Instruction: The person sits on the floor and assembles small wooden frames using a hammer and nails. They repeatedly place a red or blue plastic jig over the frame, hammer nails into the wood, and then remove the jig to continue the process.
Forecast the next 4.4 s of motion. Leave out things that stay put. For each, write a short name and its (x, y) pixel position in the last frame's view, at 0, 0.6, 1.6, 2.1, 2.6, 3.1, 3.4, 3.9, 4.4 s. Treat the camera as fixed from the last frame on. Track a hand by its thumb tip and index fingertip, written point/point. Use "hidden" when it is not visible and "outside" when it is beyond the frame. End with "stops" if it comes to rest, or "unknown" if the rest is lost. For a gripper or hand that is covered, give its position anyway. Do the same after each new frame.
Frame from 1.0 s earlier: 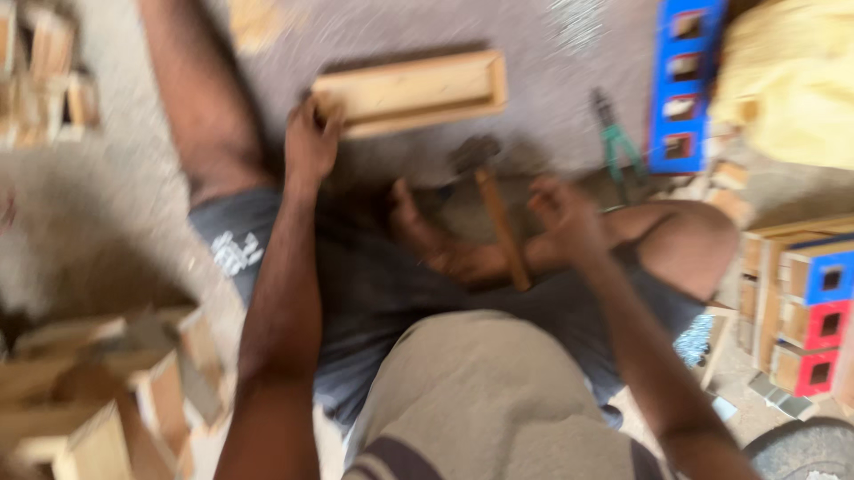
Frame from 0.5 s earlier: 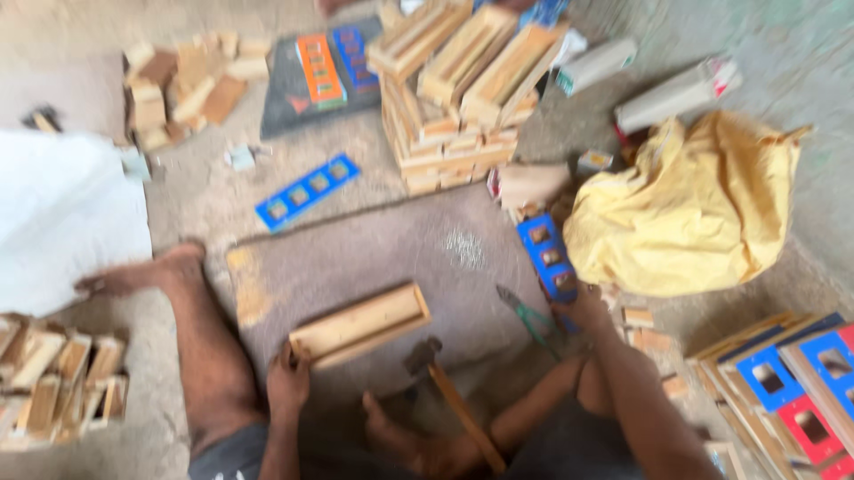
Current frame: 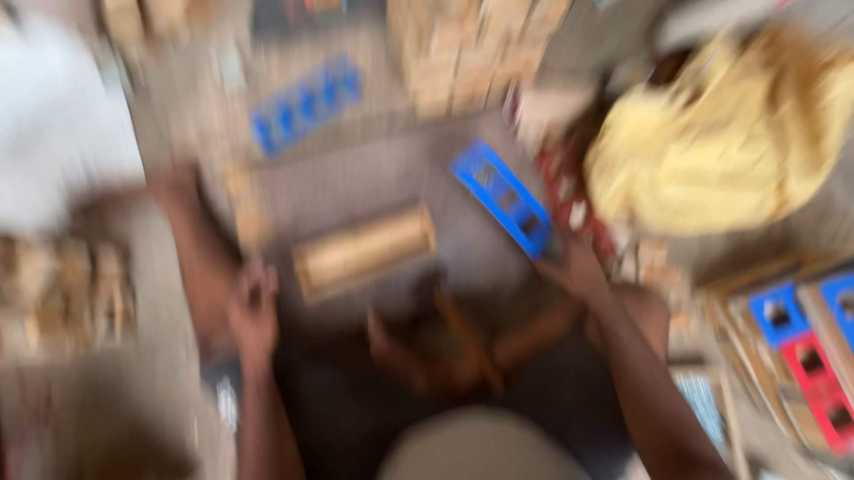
blue plastic jig with four square holes: (503, 200) (352, 265) (358, 256) (357, 255) (353, 260) (353, 260) (355, 260) (357, 249) (357, 249)
rectangular wooden frame: (364, 251) (360, 267) (361, 260) (359, 258) (353, 266) (353, 264) (358, 264) (356, 253) (356, 253)
left hand: (271, 275)/(262, 265) (317, 309)/(307, 259) (320, 301)/(293, 262) (307, 301)/(290, 274) (304, 304)/(286, 275) (315, 300)/(285, 271) (372, 248)/(361, 225) (459, 196)/(455, 195) (440, 202)/(441, 194)
right hand: (533, 264)/(542, 223) (414, 270)/(391, 229) (425, 262)/(421, 229) (424, 261)/(422, 241) (415, 268)/(417, 249) (412, 267)/(415, 248) (414, 267)/(416, 249) (433, 267)/(430, 257) (420, 257)/(422, 243)

